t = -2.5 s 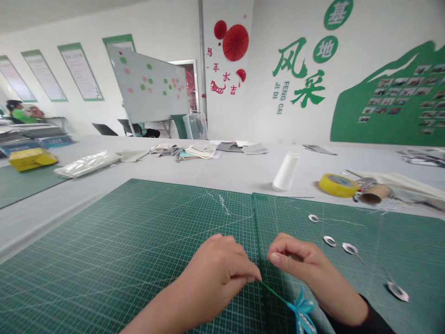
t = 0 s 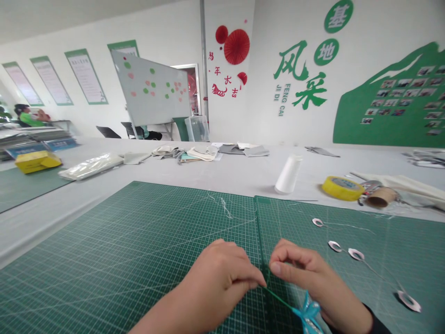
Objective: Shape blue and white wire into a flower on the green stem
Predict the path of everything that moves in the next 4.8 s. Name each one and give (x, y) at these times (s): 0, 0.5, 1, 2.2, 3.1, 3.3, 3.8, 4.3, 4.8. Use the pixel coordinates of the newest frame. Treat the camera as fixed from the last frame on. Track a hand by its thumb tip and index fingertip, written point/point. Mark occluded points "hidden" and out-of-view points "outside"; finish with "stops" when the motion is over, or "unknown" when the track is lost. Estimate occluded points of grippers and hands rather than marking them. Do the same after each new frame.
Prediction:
blue and white wire flower on green stem: (300, 314) (275, 242) (270, 241) (271, 241) (268, 237) (269, 237) (275, 242) (277, 245) (278, 244)
left hand: (257, 280)/(269, 294) (250, 259)/(259, 254) (243, 252)/(253, 251) (249, 257)/(255, 253) (251, 256)/(254, 251) (250, 257)/(255, 251) (254, 262)/(258, 256) (257, 269)/(261, 262) (260, 271)/(262, 264)
right hand: (268, 262)/(275, 277) (259, 266)/(265, 279) (260, 263)/(257, 258) (255, 259)/(252, 263) (256, 257)/(253, 266) (257, 256)/(254, 263) (271, 251)/(268, 252) (276, 251)/(278, 265) (279, 250)/(276, 257)

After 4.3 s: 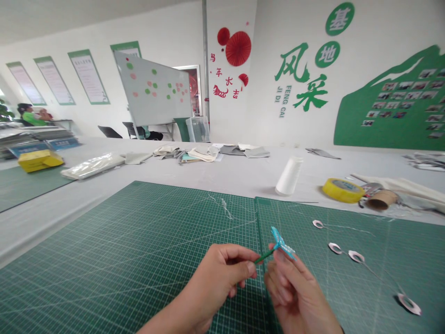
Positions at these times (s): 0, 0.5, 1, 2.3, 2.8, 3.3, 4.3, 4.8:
blue and white wire flower on green stem: (277, 246) (278, 245) (281, 248) (269, 235) (267, 235) (272, 251) (289, 311) (297, 304)
left hand: (257, 269)/(261, 263) (260, 271)/(262, 264) (261, 272)/(263, 266) (255, 260)/(255, 252) (244, 252)/(252, 248) (240, 255)/(253, 254) (246, 277)/(264, 290) (254, 272)/(266, 283)
right hand: (276, 252)/(278, 266) (279, 251)/(277, 258) (280, 250)/(271, 249) (259, 258)/(256, 269) (252, 283)/(251, 288) (272, 274)/(261, 277) (273, 261)/(277, 276) (269, 259)/(275, 277)

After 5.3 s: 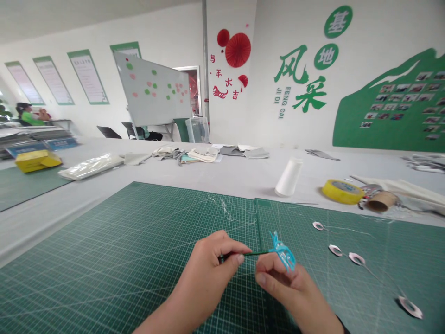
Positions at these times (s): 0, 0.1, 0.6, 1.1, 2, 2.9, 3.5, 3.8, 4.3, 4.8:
blue and white wire flower on green stem: (276, 250) (272, 246) (264, 239) (269, 244) (272, 265) (304, 331) (283, 264) (274, 250) (271, 250) (270, 245)
left hand: (240, 254)/(253, 257) (238, 253)/(251, 255) (235, 251)/(246, 251) (240, 254)/(250, 255) (239, 263)/(253, 272) (257, 285)/(269, 300) (248, 270)/(259, 270) (245, 263)/(253, 263) (246, 263)/(254, 261) (242, 259)/(252, 256)
right hand: (255, 273)/(261, 285) (253, 273)/(257, 285) (260, 273)/(256, 265) (254, 270)/(252, 278) (267, 275)/(261, 268) (266, 277)/(271, 291) (260, 279)/(272, 293) (262, 266)/(258, 260) (251, 268)/(251, 274) (262, 283)/(255, 273)

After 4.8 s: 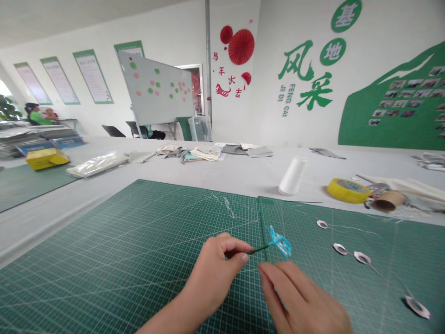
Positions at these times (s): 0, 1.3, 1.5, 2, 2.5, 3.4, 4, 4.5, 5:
blue and white wire flower on green stem: (274, 242) (286, 304) (291, 312) (300, 300) (287, 263) (280, 246) (278, 240) (273, 238) (267, 234)
left hand: (246, 255)/(256, 253) (245, 271)/(264, 287) (247, 274)/(266, 291) (257, 275)/(270, 283) (251, 262)/(263, 265) (263, 265)/(262, 264) (266, 265)/(265, 263) (259, 255)/(259, 258) (252, 248)/(254, 251)
right hand: (266, 279)/(259, 268) (273, 263)/(272, 277) (274, 256)/(274, 268) (272, 270)/(262, 260) (260, 267)/(256, 265) (258, 259)/(259, 277) (263, 260)/(264, 276) (263, 262)/(270, 286) (273, 255)/(262, 246)

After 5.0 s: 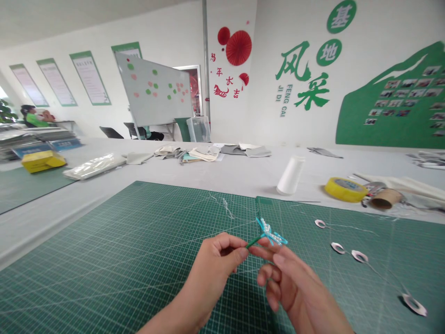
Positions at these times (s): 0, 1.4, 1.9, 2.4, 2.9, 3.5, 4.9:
blue and white wire flower on green stem: (265, 235) (266, 233) (278, 247) (274, 243) (265, 233) (255, 222) (266, 233)
left hand: (250, 249)/(252, 252) (259, 255)/(255, 261) (268, 266)/(261, 276) (266, 263)/(258, 275) (257, 252)/(255, 261) (249, 244)/(249, 248) (259, 252)/(255, 254)
right hand: (270, 255)/(260, 247) (260, 262)/(262, 278) (274, 255)/(270, 249) (273, 254)/(266, 250) (264, 260)/(256, 263) (271, 252)/(269, 264) (258, 265)/(257, 278)

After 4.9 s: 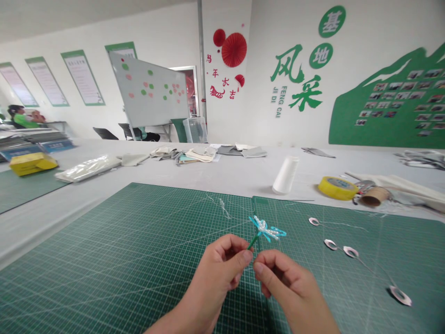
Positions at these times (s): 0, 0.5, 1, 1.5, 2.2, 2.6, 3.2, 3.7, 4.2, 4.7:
blue and white wire flower on green stem: (261, 232) (255, 231) (243, 220) (256, 232) (261, 233) (261, 231) (260, 233) (257, 231) stops
left hand: (255, 250)/(250, 252) (250, 246)/(246, 256) (239, 237)/(237, 247) (248, 248)/(245, 258) (255, 253)/(252, 258) (253, 251)/(252, 255) (251, 248)/(250, 257) (249, 245)/(254, 257) (250, 246)/(252, 256) (249, 245)/(248, 255)
right hand: (254, 263)/(253, 276) (254, 263)/(253, 277) (262, 255)/(262, 267) (256, 261)/(251, 245) (257, 260)/(256, 271) (258, 260)/(257, 271) (256, 262)/(254, 274) (256, 263)/(256, 274) (258, 260)/(257, 272) (257, 264)/(259, 276)

